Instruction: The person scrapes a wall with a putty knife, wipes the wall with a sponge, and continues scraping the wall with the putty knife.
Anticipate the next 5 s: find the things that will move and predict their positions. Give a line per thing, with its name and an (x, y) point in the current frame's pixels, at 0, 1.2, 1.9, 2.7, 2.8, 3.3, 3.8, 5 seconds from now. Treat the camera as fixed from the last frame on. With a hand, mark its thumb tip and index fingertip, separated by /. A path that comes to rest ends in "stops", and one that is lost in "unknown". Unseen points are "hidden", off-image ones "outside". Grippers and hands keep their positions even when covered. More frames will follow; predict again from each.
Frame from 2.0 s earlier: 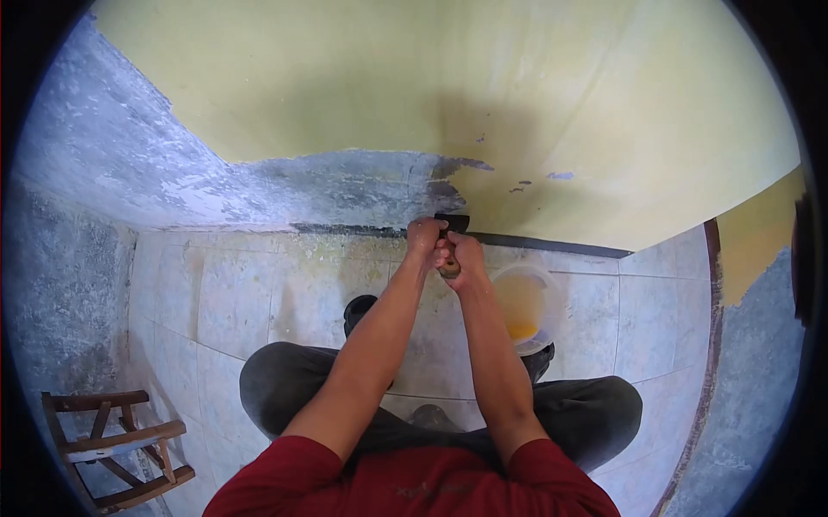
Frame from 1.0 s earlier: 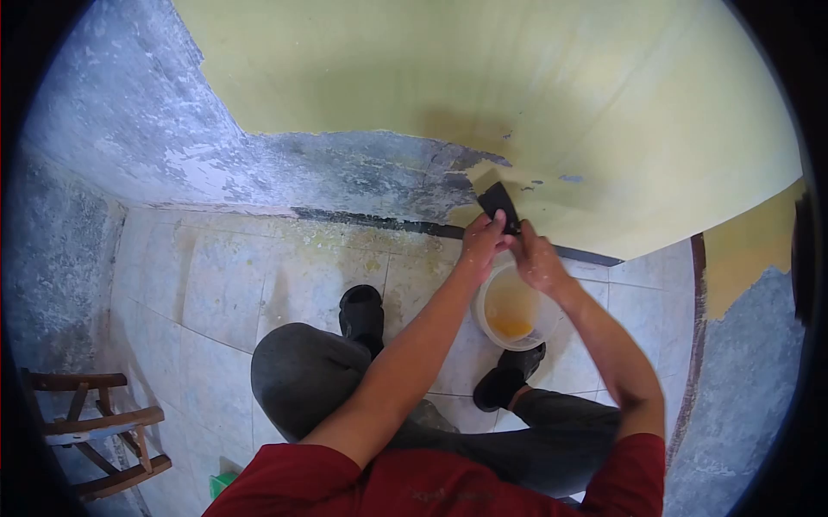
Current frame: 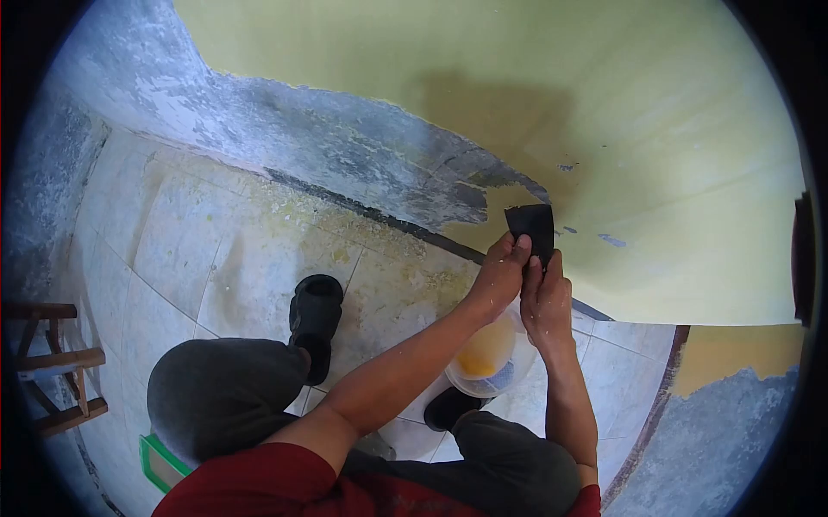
black putty knife: (533, 238) (537, 230) (527, 246) (519, 242) (516, 248) (513, 233) (532, 243) (543, 241)
left hand: (527, 236)/(539, 240) (531, 227)/(541, 230) (515, 237)/(516, 244) (506, 234)/(511, 247) (506, 234)/(514, 248) (502, 223)/(511, 245) (516, 233)/(523, 251) (529, 230)/(538, 250)
right hand: (536, 261)/(540, 265) (537, 254)/(542, 252) (519, 259)/(519, 258) (516, 254)/(518, 250) (512, 259)/(516, 254) (516, 246)/(521, 247) (530, 255)/(530, 252) (540, 259)/(545, 259)

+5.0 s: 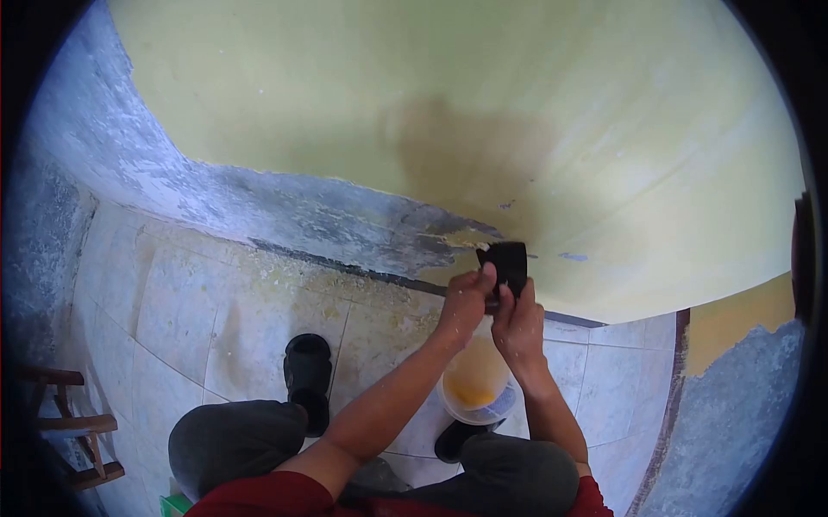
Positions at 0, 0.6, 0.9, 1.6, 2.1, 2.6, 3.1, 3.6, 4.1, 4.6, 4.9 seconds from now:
black putty knife: (506, 271) (509, 267) (508, 265) (505, 256) (507, 263) (481, 283) (489, 279) (470, 267) (468, 292) stops
left hand: (490, 264)/(503, 281) (495, 261)/(510, 274) (494, 258)/(508, 271) (488, 249)/(508, 267) (488, 254)/(506, 274) (469, 279)/(483, 295) (476, 272)/(489, 282) (455, 262)/(473, 268) (451, 283)/(472, 290) (462, 292)/(476, 293) (466, 293)/(472, 286)
right hand: (504, 289)/(510, 288) (508, 287)/(515, 287) (509, 282)/(517, 281) (511, 276)/(522, 273) (508, 281)/(521, 278) (484, 297)/(489, 298) (488, 294)/(499, 295) (477, 283)/(488, 280) (468, 316)/(471, 298) (467, 315)/(469, 290) (469, 311)/(473, 291)

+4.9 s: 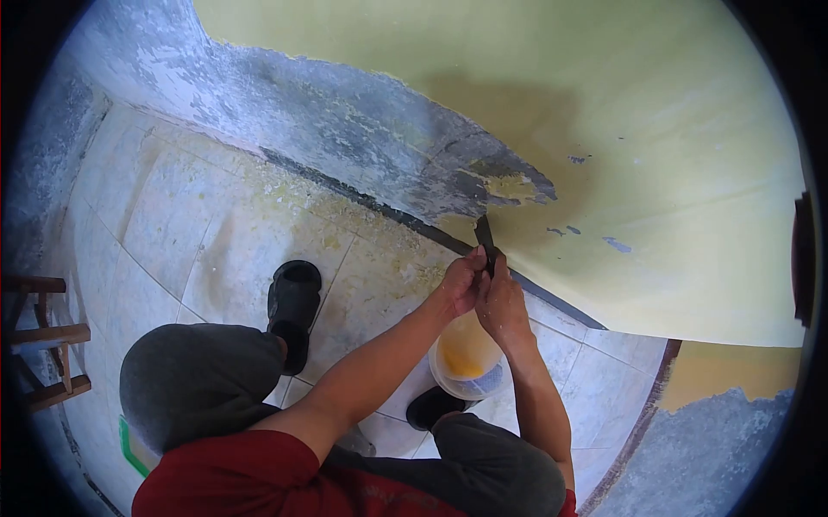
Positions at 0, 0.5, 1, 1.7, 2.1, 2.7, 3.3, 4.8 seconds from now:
black putty knife: (488, 246) (482, 245) (480, 246) (466, 242) (465, 239) (451, 234) (457, 235) (451, 237)
left hand: (486, 253)/(495, 247) (476, 253)/(489, 253) (478, 253)/(485, 247) (464, 248)/(476, 245) (467, 250)/(474, 245) (454, 245)/(466, 248) (459, 249)/(471, 244) (453, 241)/(467, 248)
right hand: (489, 273)/(498, 252) (475, 273)/(487, 251) (481, 274)/(487, 254) (463, 270)/(469, 249) (465, 270)/(472, 251) (452, 261)/(457, 243) (457, 259)/(463, 243) (455, 251)/(451, 247)

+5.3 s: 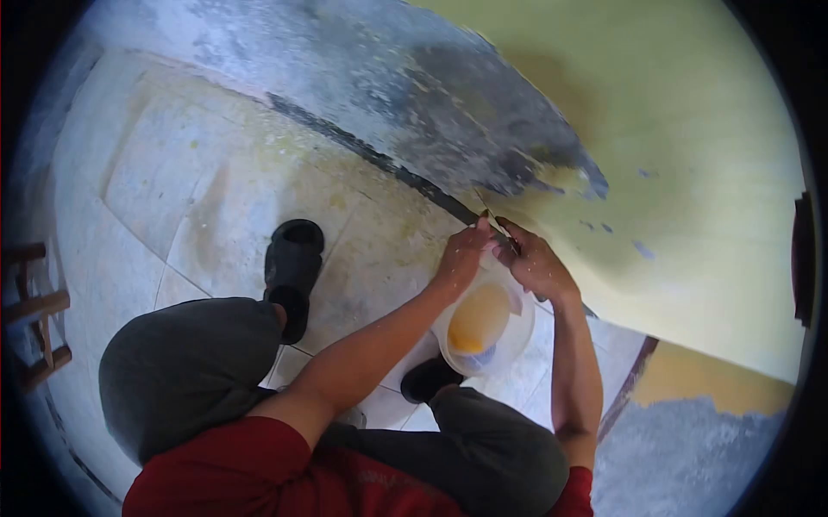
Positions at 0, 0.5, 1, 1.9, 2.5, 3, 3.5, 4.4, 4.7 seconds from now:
black putty knife: (497, 229) (561, 352) (564, 359) (486, 247) (481, 219) (478, 214) (476, 213) (471, 215) (447, 208)
clear plastic bucket with yellow sponge: (483, 323) (494, 328) (515, 328) (508, 325) stops
left hand: (488, 228)/(494, 232) (461, 307)/(460, 290) (496, 306)/(485, 288) (496, 259)/(508, 251) (493, 228)/(492, 251) (490, 225)/(486, 249) (484, 224)/(481, 250) (482, 227)/(484, 240) (455, 211)/(460, 224)
right hand: (501, 251)/(499, 229) (563, 383)/(571, 352) (560, 390)/(565, 361) (497, 284)/(487, 271) (490, 250)/(480, 239) (484, 246)/(474, 238) (480, 240)/(471, 231) (480, 238)/(469, 236) (457, 230)/(452, 219)

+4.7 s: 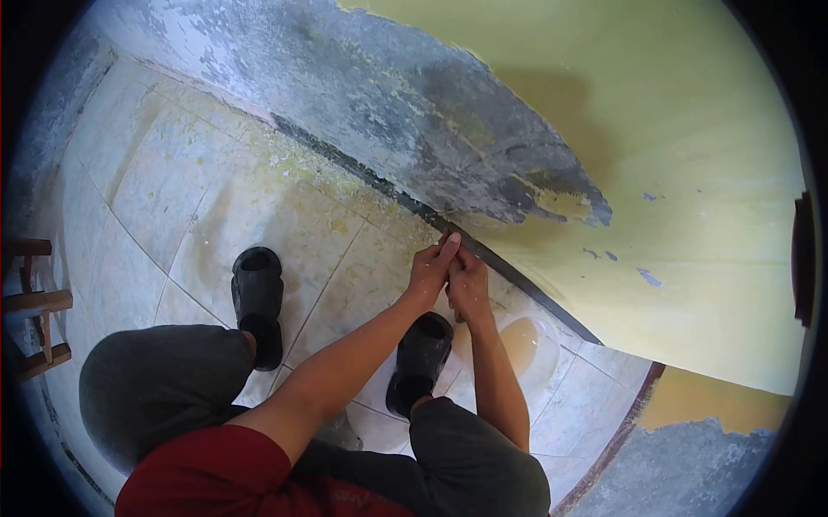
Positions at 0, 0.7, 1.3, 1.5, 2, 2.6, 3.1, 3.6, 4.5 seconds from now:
black putty knife: (448, 235) (475, 246) (478, 245) (478, 244) (479, 240) (478, 239) (471, 237) (474, 241) (458, 239)
left hand: (455, 238)/(460, 251) (484, 261)/(479, 279) (488, 262)/(484, 274) (489, 261)/(487, 275) (489, 256)/(487, 271) (485, 253)/(483, 270) (479, 253)/(479, 262) (480, 258)/(477, 273) (464, 250)/(471, 270)
right hand: (457, 258)/(453, 247) (477, 272)/(472, 266) (480, 271)/(473, 266) (482, 269)/(475, 264) (482, 268)/(477, 262) (478, 261)/(476, 254) (472, 259)/(472, 255) (471, 266)/(473, 262) (462, 271)/(459, 255)

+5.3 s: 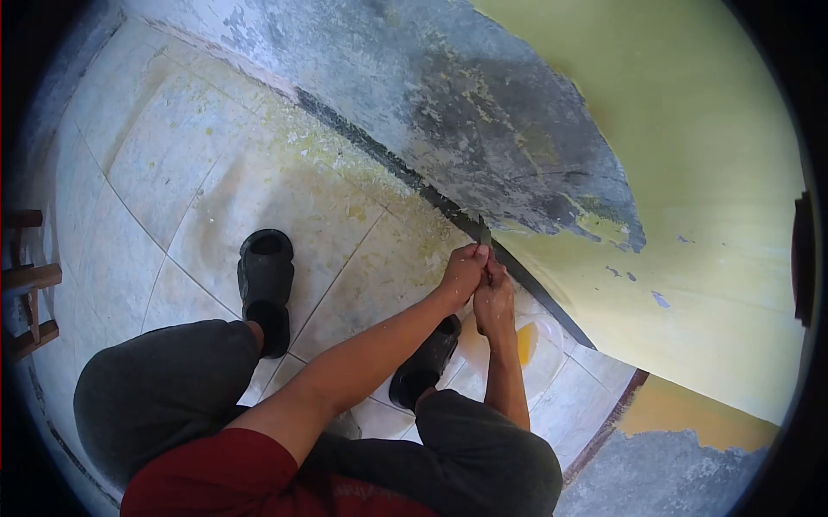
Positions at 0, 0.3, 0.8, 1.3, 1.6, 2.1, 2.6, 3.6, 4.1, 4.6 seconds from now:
black putty knife: (485, 238) (486, 235) (486, 235) (488, 237) (493, 239) (480, 236) (525, 255) (527, 256) (526, 251) (521, 249)
left hand: (486, 247)/(494, 255) (489, 242)/(496, 257) (485, 242)/(492, 254) (488, 245)/(495, 260) (498, 250)/(498, 261) (486, 242)/(490, 256) (533, 269)/(523, 269) (538, 271)/(523, 267) (541, 269)/(528, 284) (534, 268)/(525, 280)
right hand: (488, 264)/(486, 252) (492, 259)/(487, 247) (486, 267)/(481, 255) (491, 266)/(486, 255) (492, 274)/(484, 261) (485, 267)/(483, 251) (523, 286)/(514, 270) (526, 286)/(514, 276) (533, 279)/(516, 279) (524, 281)/(510, 280)

